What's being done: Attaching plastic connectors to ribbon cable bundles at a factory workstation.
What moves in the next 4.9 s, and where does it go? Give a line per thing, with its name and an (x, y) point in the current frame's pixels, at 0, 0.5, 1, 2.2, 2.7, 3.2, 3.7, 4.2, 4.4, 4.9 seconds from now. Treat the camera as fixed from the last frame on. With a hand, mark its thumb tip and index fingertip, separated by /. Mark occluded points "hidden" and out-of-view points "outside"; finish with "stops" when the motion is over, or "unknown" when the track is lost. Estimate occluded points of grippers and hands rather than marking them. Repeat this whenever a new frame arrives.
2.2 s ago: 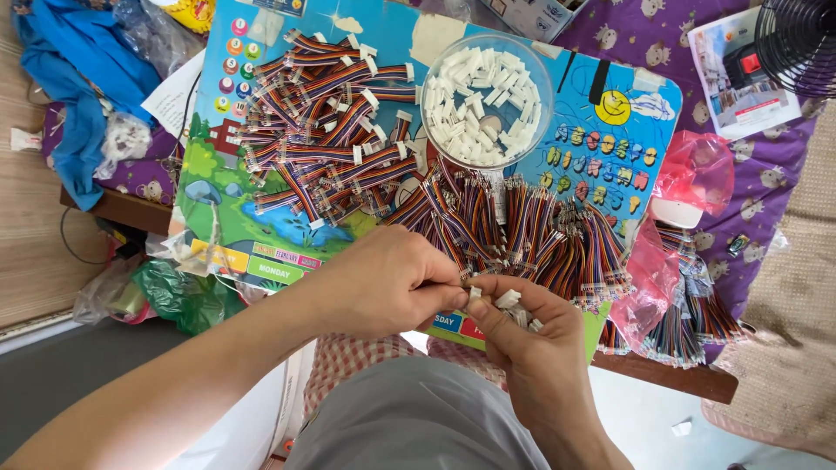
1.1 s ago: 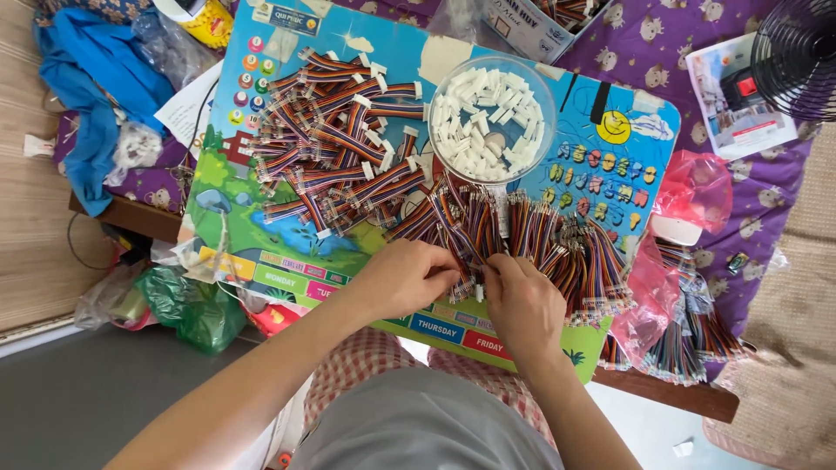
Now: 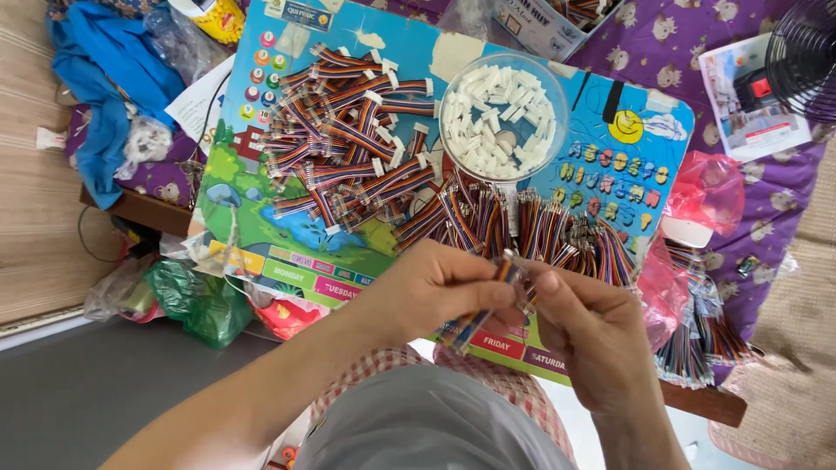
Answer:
multicolored ribbon cable: (481, 307) (478, 294) (485, 308) (476, 318) (483, 311) (478, 307) (420, 243) hidden hidden hidden
multicolored ribbon cable: hidden hidden hidden hidden hidden hidden hidden (478, 235) (485, 244) (474, 264)
handful of white plastic connectors: hidden (543, 339) (539, 346) (549, 327) (551, 323) (541, 330) (532, 326) (523, 323) (520, 322) (525, 327)
white plastic connector: hidden (509, 275) (504, 303) (499, 318) (501, 314) (493, 310) (440, 243) hidden hidden hidden
left hand: (512, 295)/(521, 307) (503, 290)/(509, 306) (490, 319)/(484, 341) (485, 329)/(468, 340) (485, 318)/(461, 338) (474, 313)/(450, 340) (416, 250)/(428, 270) (450, 253)/(461, 254) (489, 259)/(505, 249) (484, 245)/(503, 247)
right hand: (546, 280)/(518, 272) (529, 273)/(501, 254) (517, 309)/(505, 290) (511, 326)/(503, 311) (501, 320)/(500, 309) (494, 319)/(493, 311) (468, 274)/(468, 277) (485, 255)/(483, 261) (494, 278)/(480, 287) (480, 313)/(474, 333)

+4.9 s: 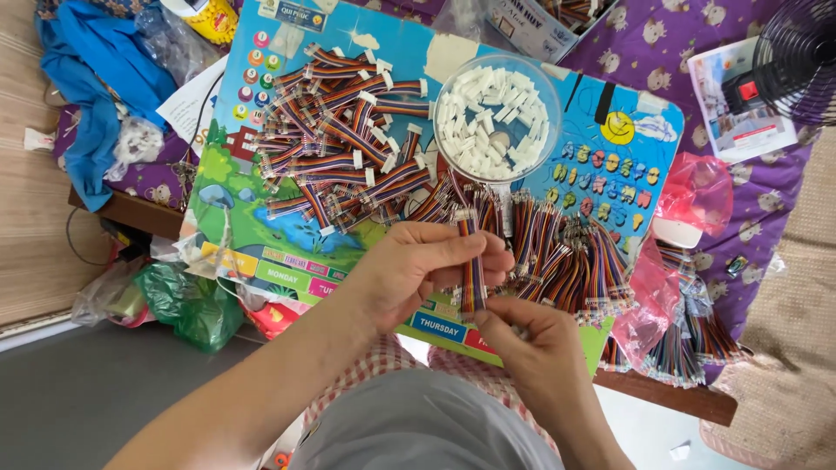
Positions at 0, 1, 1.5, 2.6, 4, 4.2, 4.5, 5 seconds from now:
multicolored ribbon cable: (470, 265) (466, 312) (471, 316) (470, 318) (477, 300) (473, 305) (469, 303) (412, 228)
handful of white plastic connectors: (521, 327) (533, 338) (535, 353) (541, 326) (535, 320) (529, 325) (519, 324) (558, 337)
white plastic connector: hidden (493, 305) (497, 317) (492, 323) (491, 309) (487, 312) (480, 311) (438, 235)
left hand: (480, 245)/(499, 248) (483, 319)/(480, 339) (486, 328)/(485, 346) (479, 332)/(456, 346) (480, 299)/(445, 323) (467, 314)/(441, 338) (463, 311)/(435, 341) (401, 193)/(399, 142)
right hand: (477, 314)/(470, 334) (511, 307)/(496, 287) (509, 304)/(495, 308) (501, 332)/(491, 310) (492, 316)/(487, 302) (485, 318)/(484, 301) (475, 315)/(476, 303) (547, 280)/(528, 282)

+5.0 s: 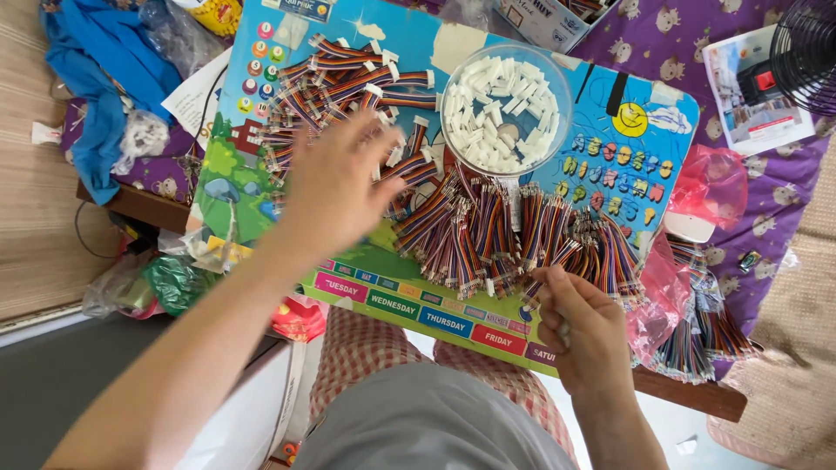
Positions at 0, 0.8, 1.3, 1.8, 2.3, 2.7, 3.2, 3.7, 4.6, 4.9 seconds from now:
multicolored ribbon cable: (417, 223) (341, 121) stops
multicolored ribbon cable: (551, 268) (483, 251) (489, 255) (479, 342) (465, 297) (472, 320) (469, 319) (474, 326) (443, 328) (449, 327)
handful of white plastic connectors: (564, 333) hidden hidden hidden (536, 332) (519, 326) (518, 315) (526, 350) (535, 327) (539, 327)
white plastic connector: (443, 230) (371, 99) stops
white plastic connector: hidden hidden hidden hidden hidden hidden (501, 302) (506, 322) (500, 326) (499, 325)
left hand: (406, 186)/(404, 134) (485, 280)/(505, 271) (505, 280)/(518, 279) (513, 320)/(521, 329) (490, 296)/(496, 310) (491, 322)/(494, 336) (487, 314)/(499, 323) (492, 330)/(501, 338) (481, 334)/(472, 350) (482, 332)/(471, 346)
right hand: (554, 275)/(534, 277) (494, 289)/(488, 283) (484, 307)/(497, 344) (512, 283)/(494, 280) (525, 296)/(506, 262) (519, 285)/(500, 270) (512, 292)/(516, 269) (513, 310)/(486, 308) (505, 335)/(498, 314) (507, 334)/(495, 311)

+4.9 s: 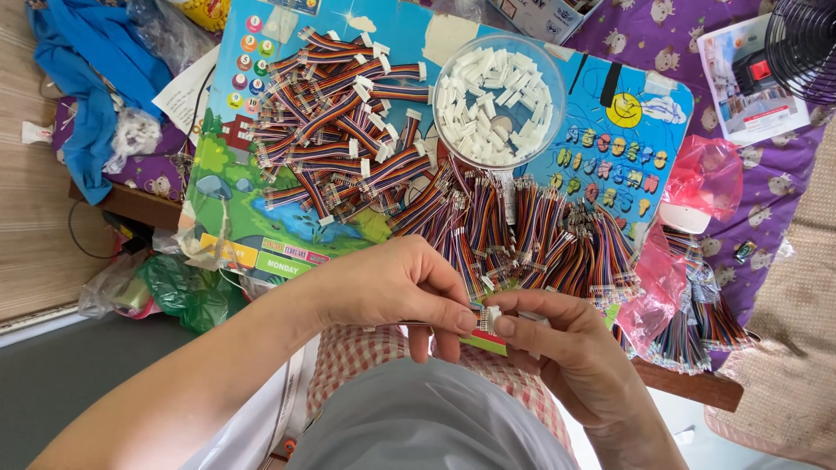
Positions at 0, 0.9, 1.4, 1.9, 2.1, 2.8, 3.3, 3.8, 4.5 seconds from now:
multicolored ribbon cable: (441, 321) (468, 308) (469, 300) (413, 207) (407, 188) (384, 111) stops
multicolored ribbon cable: hidden hidden hidden hidden hidden (485, 280) (497, 251) (466, 272) (449, 295)
white plastic connector: (494, 319) (484, 309) (482, 302) (434, 206) (430, 185) (415, 100) stops
left hand: (475, 326)/(465, 340) (475, 321)/(454, 344) (469, 310)/(447, 339) (404, 224)/(426, 224) (404, 174)/(402, 141) (473, 281)/(493, 276) (490, 269)/(499, 260) (479, 256)/(494, 263) (475, 282)/(484, 296)
right hand: (501, 328)/(490, 305) (480, 318)/(483, 305) (480, 311)/(484, 298) (487, 277)/(483, 279) (452, 299)/(479, 290) (475, 311)/(478, 312) (475, 304)/(495, 334) (469, 328)/(454, 325) (520, 291)/(500, 253)

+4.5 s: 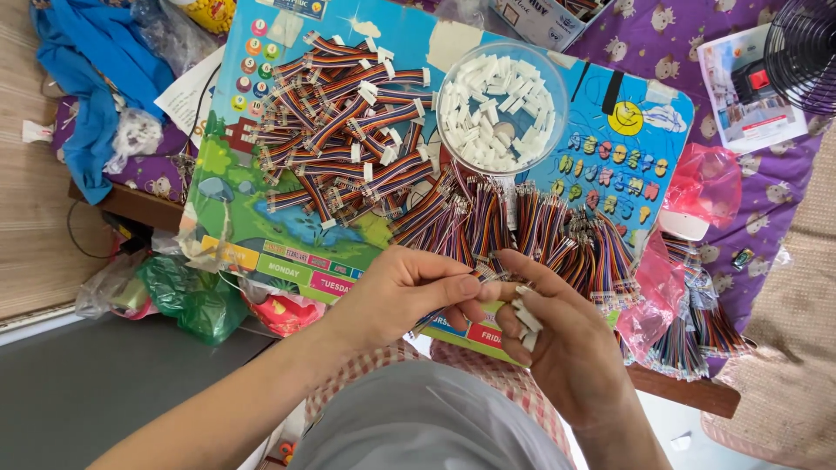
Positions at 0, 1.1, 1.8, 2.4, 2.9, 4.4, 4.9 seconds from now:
multicolored ribbon cable: (451, 300) (451, 338) (462, 329) (467, 327) (474, 320) (460, 305) (342, 121)
handful of white plastic connectors: (526, 321) (533, 370) (534, 367) hidden hidden (508, 320) (517, 325)
white plastic connector: hidden (498, 334) (490, 330) (487, 330) (487, 320) (470, 309) (364, 91)
left hand: (477, 288)/(486, 302) (475, 344)/(463, 366) (473, 343)/(457, 357) (470, 343)/(453, 349) (480, 336)/(469, 344) (456, 314)/(428, 338) (434, 256)/(438, 251)
right hand: (522, 297)/(502, 258) (504, 337)/(495, 326) (501, 336)/(486, 319) (498, 336)/(491, 324) (485, 332)/(486, 315) (471, 314)/(467, 307) (443, 285)/(472, 282)

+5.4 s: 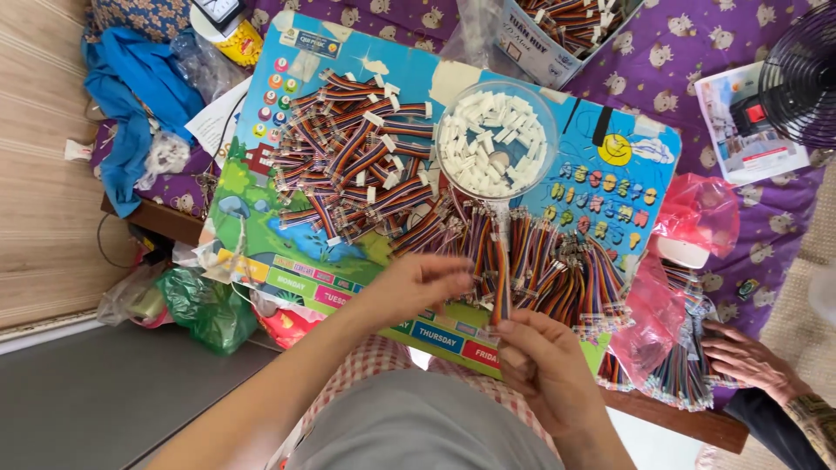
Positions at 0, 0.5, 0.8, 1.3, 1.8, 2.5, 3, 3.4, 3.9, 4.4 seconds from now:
multicolored ribbon cable: (500, 281) (483, 292) (460, 320) (376, 330) (355, 290) (380, 334) (395, 396) (358, 410) (358, 404) (373, 398)
handful of white plastic connectors: (517, 345) (525, 350) hidden hidden hidden (465, 328) (469, 391) (471, 404) (470, 399) (477, 395)
white plastic connector: hidden hidden hidden hidden hidden (444, 328) (438, 381) (439, 401) (438, 395) (437, 386)
left hand: (469, 282)/(475, 263) (496, 272)/(512, 279) (491, 306)/(476, 330) (415, 312)/(421, 332) (395, 268)/(399, 294) (411, 336)/(415, 352) (411, 411)/(405, 427) (404, 423)/(397, 435) (399, 419)/(394, 428) (404, 411)/(394, 420)
right hand: (499, 328)/(506, 328) (481, 340)/(480, 357) (524, 289)/(494, 276) (433, 284)/(426, 276) (421, 265)/(414, 257) (442, 332)/(440, 314) (435, 397)/(431, 367) (444, 414)/(437, 389) (443, 408)/(437, 381) (443, 398)/(438, 375)

